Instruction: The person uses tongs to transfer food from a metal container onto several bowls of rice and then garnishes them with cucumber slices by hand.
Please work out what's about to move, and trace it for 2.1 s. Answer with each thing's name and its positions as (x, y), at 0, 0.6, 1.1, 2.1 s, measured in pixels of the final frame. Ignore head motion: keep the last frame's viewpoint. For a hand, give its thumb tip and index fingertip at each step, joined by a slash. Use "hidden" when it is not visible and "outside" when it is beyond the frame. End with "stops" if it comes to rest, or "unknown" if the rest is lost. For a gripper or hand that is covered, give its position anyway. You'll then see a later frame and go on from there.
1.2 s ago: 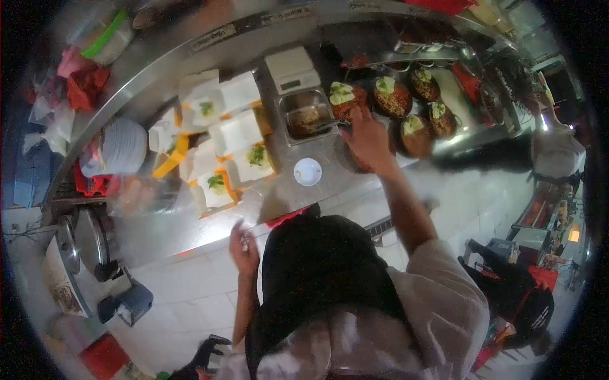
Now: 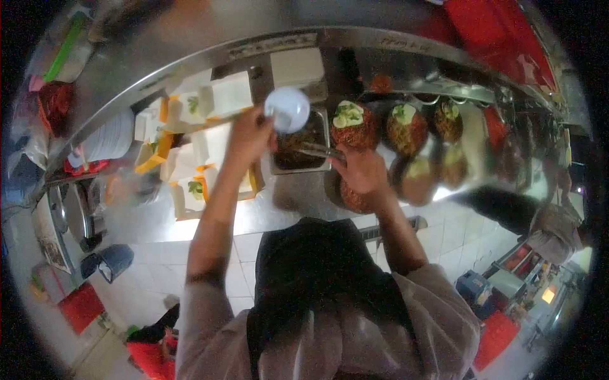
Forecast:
small white bowl: (286, 109) (285, 78) (285, 61) (285, 61)
metal tongs: (319, 151) (312, 148) (308, 144) (319, 158)
square metal food container: (300, 142) (299, 139) (300, 146) (303, 155)
left hand: (277, 112)/(273, 124) (275, 132)/(255, 127) (276, 155)/(270, 149) (279, 163)/(277, 155)
right hand: (334, 158)/(343, 145) (327, 149)/(335, 138) (314, 150)/(326, 140) (326, 167)/(333, 154)

